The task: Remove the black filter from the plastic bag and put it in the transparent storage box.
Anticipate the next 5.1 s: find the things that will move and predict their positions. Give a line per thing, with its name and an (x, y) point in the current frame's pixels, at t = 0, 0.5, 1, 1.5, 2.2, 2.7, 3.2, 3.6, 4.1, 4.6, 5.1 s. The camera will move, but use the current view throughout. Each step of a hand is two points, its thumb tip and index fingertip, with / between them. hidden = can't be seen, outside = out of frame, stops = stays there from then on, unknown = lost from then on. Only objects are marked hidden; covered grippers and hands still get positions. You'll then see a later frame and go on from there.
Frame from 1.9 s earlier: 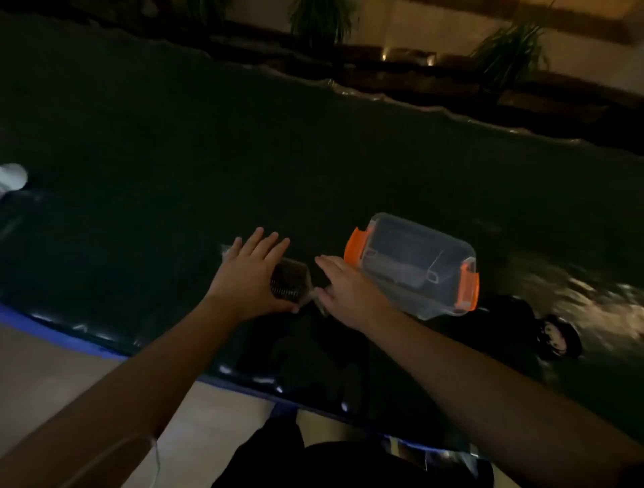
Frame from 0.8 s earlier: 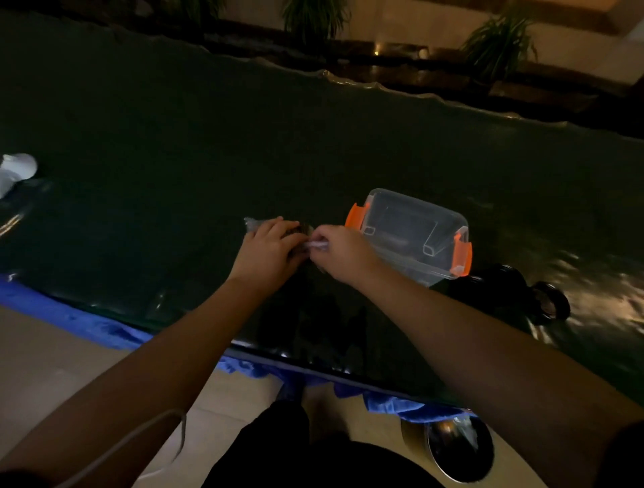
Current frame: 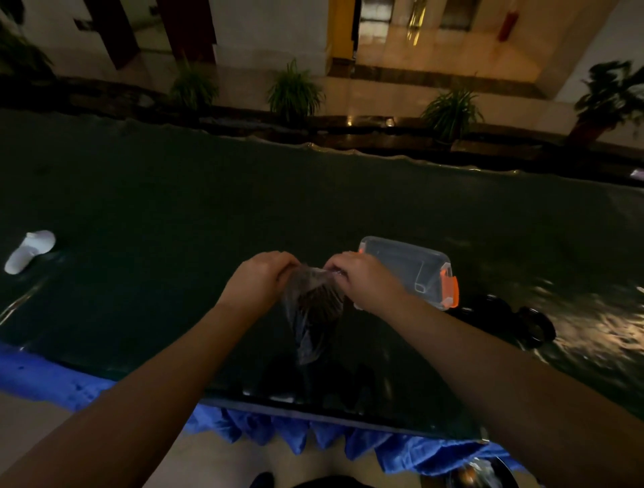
clear plastic bag: (313, 310) (307, 306) (309, 310) (307, 314) (345, 350) (363, 352) (372, 354) (377, 355) (378, 356) (375, 354) (369, 348)
left hand: (294, 269)/(300, 265) (268, 288)/(300, 271) (298, 280)/(280, 300) (313, 311)/(314, 276) (361, 358)/(376, 318) (345, 368)/(346, 315) (357, 354)/(342, 313) (354, 346)/(342, 314) (353, 345)/(341, 314) (352, 348)/(350, 315) (338, 345)/(336, 310)
right hand: (332, 273)/(325, 273) (344, 287)/(326, 276) (341, 285)/(331, 282) (327, 293)/(328, 288) (360, 336)/(356, 322) (386, 358)/(385, 328) (374, 379)/(365, 334) (378, 364)/(366, 334) (381, 371)/(367, 342) (377, 373)/(361, 341) (412, 381)/(375, 345)

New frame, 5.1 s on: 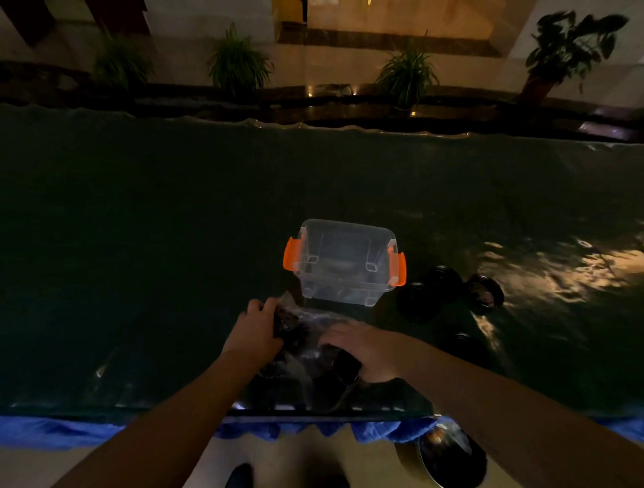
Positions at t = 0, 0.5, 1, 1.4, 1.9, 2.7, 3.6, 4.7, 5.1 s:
clear plastic bag: (307, 344) (275, 322) (228, 299) (228, 272) (228, 272) (228, 272) (228, 272) (206, 277) (208, 275)
black ribbed filter stack: (337, 374) (329, 345) (308, 294) (330, 261) (341, 275) (322, 280) (312, 268) (317, 263) (317, 263)
black ribbed filter stack: (289, 327) (245, 305) (220, 298) (187, 297) (187, 297) (187, 297) (187, 297) (213, 292) (222, 297)
left hand: (281, 342)/(278, 304) (242, 324)/(230, 290) (209, 305)/(199, 274) (263, 264)/(244, 228) (325, 271)/(303, 226) (317, 283)/(295, 251) (255, 283)/(231, 251) (198, 299)/(189, 273) (199, 302)/(196, 276)
right hand: (357, 372)/(317, 339) (346, 345)/(308, 316) (313, 293)/(279, 262) (338, 259)/(305, 229) (361, 262)/(324, 254) (338, 274)/(309, 260) (316, 277)/(292, 246) (206, 292)/(219, 274) (204, 293)/(207, 269)

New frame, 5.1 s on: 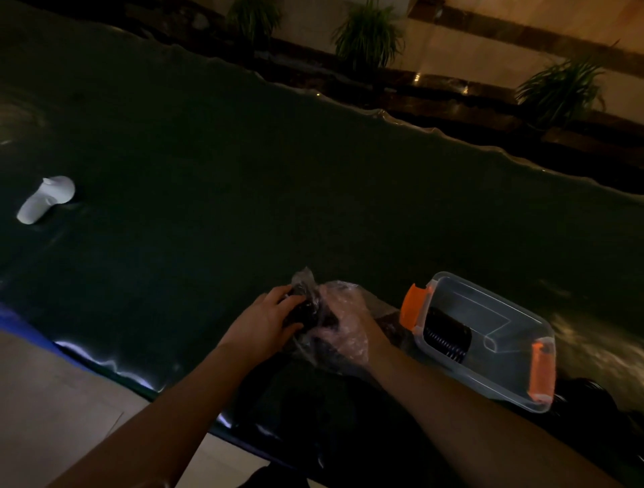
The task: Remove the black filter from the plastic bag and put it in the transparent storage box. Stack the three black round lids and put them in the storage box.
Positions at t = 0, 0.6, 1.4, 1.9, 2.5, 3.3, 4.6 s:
clear plastic bag: (332, 322) (331, 324) (297, 321) (276, 330) stops
black ribbed filter stack: (310, 313) (312, 316) (348, 377) (512, 380) (505, 351) (474, 357) (483, 356)
left hand: (298, 328)/(301, 296) (297, 333)/(309, 306) (264, 329)/(261, 287) (315, 293)/(291, 254) (455, 349)/(442, 295) (452, 352)/(437, 303) (554, 463)/(567, 408)
right hand: (308, 323)/(314, 291) (322, 316)/(314, 285) (371, 391)/(335, 342) (544, 413)/(507, 342) (541, 363)/(493, 329) (493, 361)/(466, 340) outside

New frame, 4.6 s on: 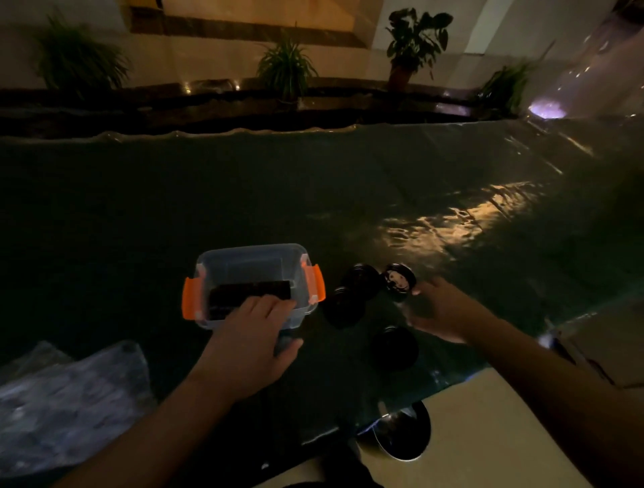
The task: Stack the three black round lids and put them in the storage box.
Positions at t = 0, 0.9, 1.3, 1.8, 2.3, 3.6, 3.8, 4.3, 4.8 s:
black round lid: (394, 347) (391, 344) (399, 315) (399, 265) (392, 281) (354, 286) (341, 306) (352, 304) (368, 280)
black round lid: (344, 306) (354, 306) (358, 311) (360, 317) (359, 316) (341, 317) (329, 319) hidden hidden
left hand: (305, 340)/(301, 297) (366, 318)/(346, 277) (372, 327)/(343, 291) (373, 340)/(340, 300) (367, 341)/(336, 303) (357, 333)/(333, 311) (339, 319)/(328, 308) (337, 305)/(342, 303) (379, 281)/(355, 270)
right hand: (406, 327)/(411, 291) (398, 368)/(384, 316) (401, 334)/(395, 291) (400, 284)/(399, 248) (399, 302)/(387, 265) (359, 315)/(347, 266) (350, 331)/(335, 283) (359, 329)/(344, 284) (369, 309)/(350, 263)

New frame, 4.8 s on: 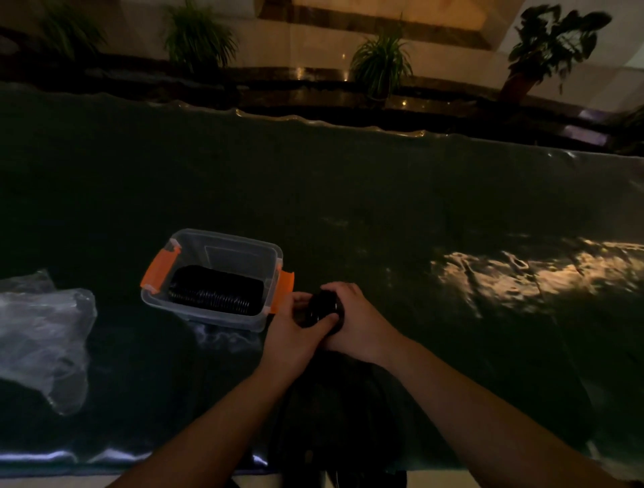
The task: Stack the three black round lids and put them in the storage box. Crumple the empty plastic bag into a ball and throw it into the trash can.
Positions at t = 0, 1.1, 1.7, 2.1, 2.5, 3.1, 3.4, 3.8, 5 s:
clear plastic bag: (42, 337) (42, 337) (42, 337) (42, 337) (42, 337) (42, 337) (42, 337) (68, 333) (75, 130)
black round lid: (325, 310) (248, 269) (244, 284) hidden hidden hidden hidden hidden hidden
left hand: (335, 315)/(315, 294) (227, 320)/(249, 298) (197, 336)/(235, 295) (188, 321)/(217, 282) (190, 320)/(218, 278) (115, 298)/(120, 224) (26, 303)/(26, 258) (8, 385)/(9, 340) outside
right hand: (312, 344)/(318, 283) (226, 291)/(246, 246) (231, 304)/(248, 264) (229, 318)/(263, 279) (214, 314)/(260, 271) (165, 286)/(186, 223) (82, 302)/(85, 262) (42, 309)/(61, 292) outside/(56, 143)

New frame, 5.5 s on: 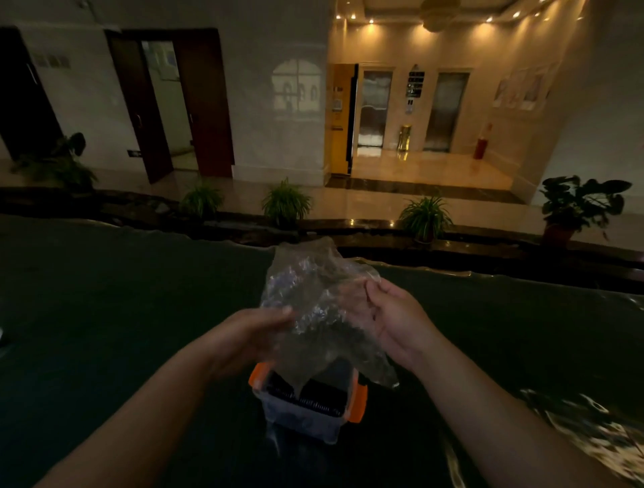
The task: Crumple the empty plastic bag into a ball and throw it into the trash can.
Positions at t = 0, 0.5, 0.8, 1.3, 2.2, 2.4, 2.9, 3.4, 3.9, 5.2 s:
clear plastic bag: (320, 312) (310, 318) (281, 318) (263, 307) (260, 326) (251, 302) (253, 305) (237, 350) (251, 305) outside
left hand: (289, 310)/(301, 316) (280, 308)/(284, 300) (260, 316)/(271, 320) (230, 297)/(245, 297) (263, 329)/(277, 325) (258, 312)/(271, 307) (245, 300)/(260, 290) (244, 337)/(266, 326) (264, 310)/(274, 298) outside/(438, 435)
right hand: (367, 285)/(349, 284) (343, 323)/(338, 322) (324, 303)/(315, 303) (316, 316)/(307, 307) (263, 285)/(278, 242) (320, 260)/(283, 290) (277, 319)/(276, 300) (270, 321)/(260, 322) (260, 319)/(265, 313) outside

